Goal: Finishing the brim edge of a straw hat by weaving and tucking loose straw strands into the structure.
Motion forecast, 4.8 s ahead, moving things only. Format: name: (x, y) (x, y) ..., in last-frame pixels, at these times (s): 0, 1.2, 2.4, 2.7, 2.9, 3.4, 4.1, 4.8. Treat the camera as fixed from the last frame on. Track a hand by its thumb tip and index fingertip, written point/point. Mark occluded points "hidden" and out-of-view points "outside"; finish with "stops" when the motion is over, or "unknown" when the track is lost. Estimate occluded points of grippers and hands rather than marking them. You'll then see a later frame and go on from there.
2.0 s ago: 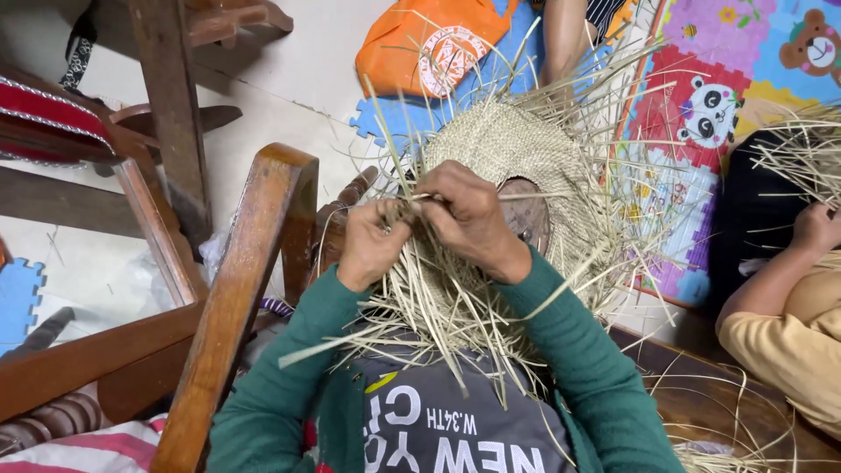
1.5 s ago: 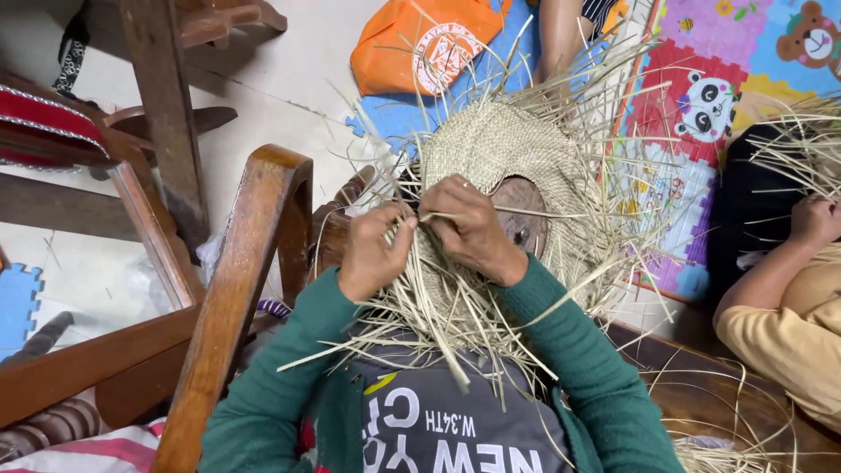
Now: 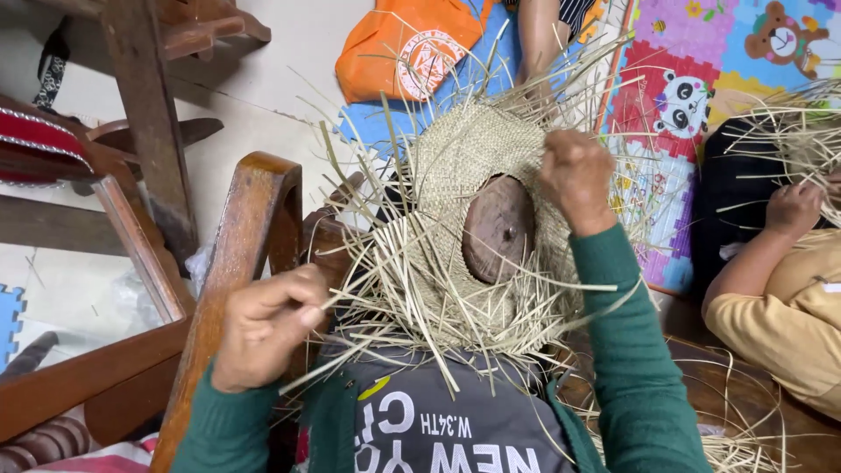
left hand: (327, 310)/(332, 321) (291, 228)/(297, 226) (380, 232)/(378, 244) (378, 228)/(379, 242) (379, 233)/(381, 245) (373, 240)/(381, 247) (376, 233)/(379, 230) (378, 226)/(380, 233)
right hand: (552, 149)/(541, 153) (401, 225)/(402, 231) (414, 230)/(418, 226) (425, 255)/(419, 229) (401, 234)/(390, 231) (387, 256)/(378, 246) (384, 222)/(387, 220) (385, 218)/(379, 213)

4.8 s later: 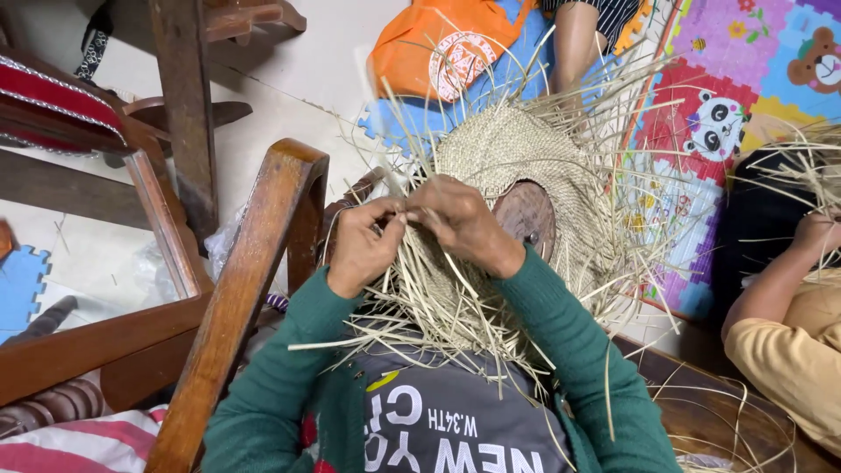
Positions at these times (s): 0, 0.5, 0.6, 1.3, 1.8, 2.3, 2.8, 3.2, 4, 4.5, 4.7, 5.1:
left hand: (400, 216)/(401, 223) (408, 215)/(405, 229) (407, 212)/(406, 227) (407, 213)/(411, 221) (415, 199)/(414, 214) (408, 197)/(388, 220) (444, 314)/(448, 312) (442, 317)/(464, 303) (324, 260)/(357, 204) (431, 202)/(413, 208) (443, 213)/(435, 206) (442, 213)/(429, 204)
right hand: (410, 209)/(403, 203) (412, 211)/(408, 209) (417, 220)/(411, 222) (425, 209)/(420, 218) (437, 222)/(434, 231) (423, 330)/(415, 322) (456, 325)/(454, 322) (468, 315)/(466, 304) (562, 259)/(548, 261) (451, 232)/(448, 235) (429, 258)/(432, 262) (582, 256)/(578, 257)

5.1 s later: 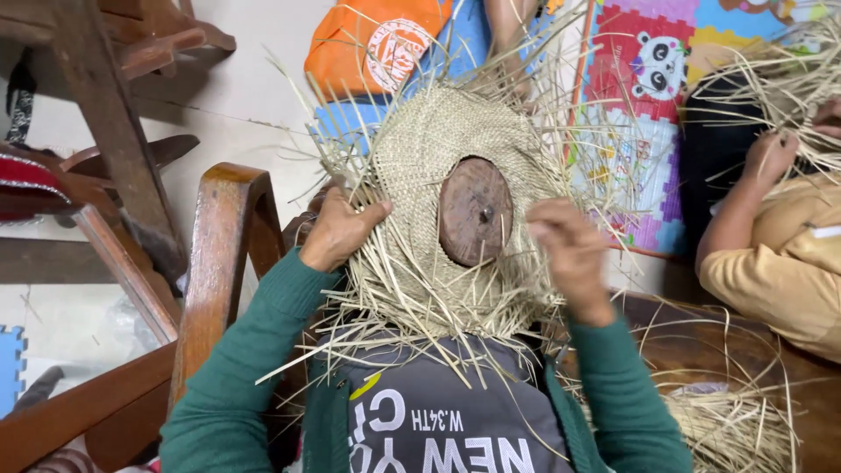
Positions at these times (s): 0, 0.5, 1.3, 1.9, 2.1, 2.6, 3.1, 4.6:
woven straw hat on wooden form: (465, 206) (485, 205) (475, 207) (462, 205) (466, 201) stops
single straw strand: hidden (675, 336) (490, 254) (311, 175) (312, 173) (308, 185) hidden hidden
left hand: (390, 209)/(378, 202) (400, 203)/(395, 215) (409, 219)/(402, 201) (397, 220)/(388, 206) (391, 219)/(382, 211) (399, 217)/(391, 207) (398, 222)/(394, 210) (387, 217)/(386, 210)
right hand: (529, 226)/(525, 228) (677, 401)/(671, 398) (594, 364)/(580, 354) (405, 199)/(390, 189) (405, 203)/(394, 201) (398, 200)/(390, 198) (390, 208)/(388, 204) (397, 188)/(400, 193)

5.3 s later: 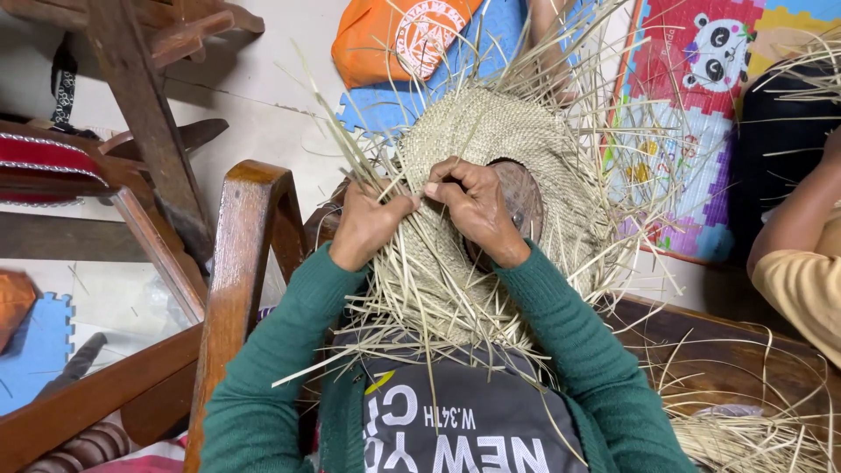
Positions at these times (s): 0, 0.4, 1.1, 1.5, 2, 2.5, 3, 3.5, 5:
woven straw hat on wooden form: (491, 210) (494, 209) (494, 202) (503, 204) (510, 215) (494, 225) (479, 230) (470, 225) (481, 230)
left hand: (411, 199)/(410, 203) (351, 194)/(358, 177) (381, 206)/(385, 202) (381, 231)/(390, 239) (401, 296)/(407, 294) (380, 289)/(382, 286) (371, 300)/(352, 285) (356, 303)/(366, 307) (365, 296)/(372, 295)
right hand: (428, 187)/(429, 190) (365, 223)/(348, 231) (502, 217)/(522, 210) (524, 204)/(526, 199) (520, 237)/(523, 226) (518, 242)/(521, 226) (395, 297)/(392, 280) (400, 273)/(394, 265) (368, 299)/(376, 297)

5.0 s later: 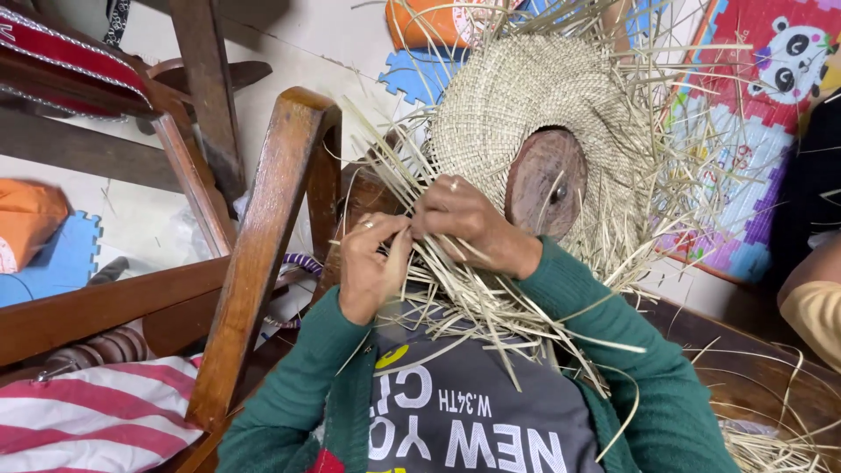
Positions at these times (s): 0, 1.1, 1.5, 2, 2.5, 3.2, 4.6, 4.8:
left hand: (405, 231)/(412, 230) (412, 226)/(421, 227) (414, 229)/(423, 235) (422, 222)/(425, 235) (423, 217)/(429, 231) (420, 215)/(425, 217) (426, 208)/(427, 211) (431, 207)/(427, 220)
right hand: (411, 229)/(418, 230) (419, 207)/(412, 209) (437, 223)/(429, 226) (437, 238)/(431, 236) (454, 222)/(450, 225) (432, 228)/(427, 231) (431, 206)/(431, 200) (449, 213)/(447, 210)

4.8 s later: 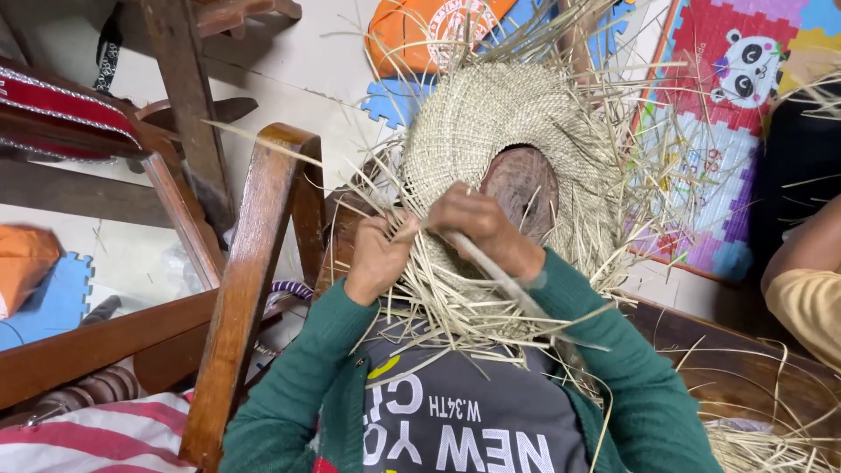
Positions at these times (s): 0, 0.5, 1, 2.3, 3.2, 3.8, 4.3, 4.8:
woven straw hat on wooden form: (507, 192) (506, 192) (509, 196) (514, 199) (524, 193) (521, 188) (518, 194) (497, 195)
left hand: (414, 224)/(411, 237) (410, 223)/(415, 228) (414, 230)/(418, 233) (428, 225)/(410, 224) (431, 220)/(396, 247) (429, 220)/(420, 219) (431, 225)/(433, 217) (417, 231)/(412, 223)
right hand: (431, 228)/(429, 226) (429, 232)/(422, 235) (442, 214)/(441, 215) (649, 319)/(646, 321) (559, 321)/(566, 315) (538, 330)/(551, 318) (656, 256)/(672, 228) (425, 223)/(412, 212)

